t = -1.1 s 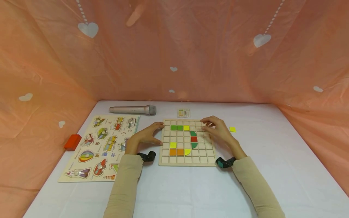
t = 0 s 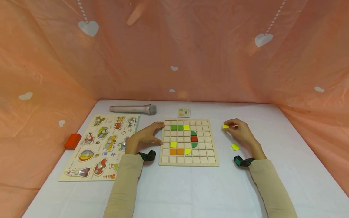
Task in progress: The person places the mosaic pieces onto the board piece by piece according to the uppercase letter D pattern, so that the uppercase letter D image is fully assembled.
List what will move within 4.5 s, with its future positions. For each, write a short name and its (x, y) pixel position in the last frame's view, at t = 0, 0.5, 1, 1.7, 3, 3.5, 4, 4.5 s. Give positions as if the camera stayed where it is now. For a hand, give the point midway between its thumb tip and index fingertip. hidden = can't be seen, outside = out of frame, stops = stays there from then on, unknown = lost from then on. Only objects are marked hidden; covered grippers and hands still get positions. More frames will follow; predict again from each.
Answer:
yellow square tile: (225, 127) (189, 131) (174, 139) stops
yellow square tile: (235, 147) (235, 147) (235, 147) (235, 147) (235, 147) (235, 147) (235, 147) (225, 141)
right hand: (222, 127) (187, 132) (171, 139) (170, 140) (196, 130) (230, 139) (231, 149) (222, 141)

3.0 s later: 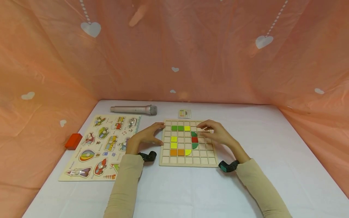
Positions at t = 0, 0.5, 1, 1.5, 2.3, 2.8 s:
yellow square tile: (236, 148) (236, 148) (235, 148) (225, 141) (177, 131) (175, 134)
right hand: (197, 131) (230, 140) (231, 150) (222, 142) (174, 133) (171, 134)

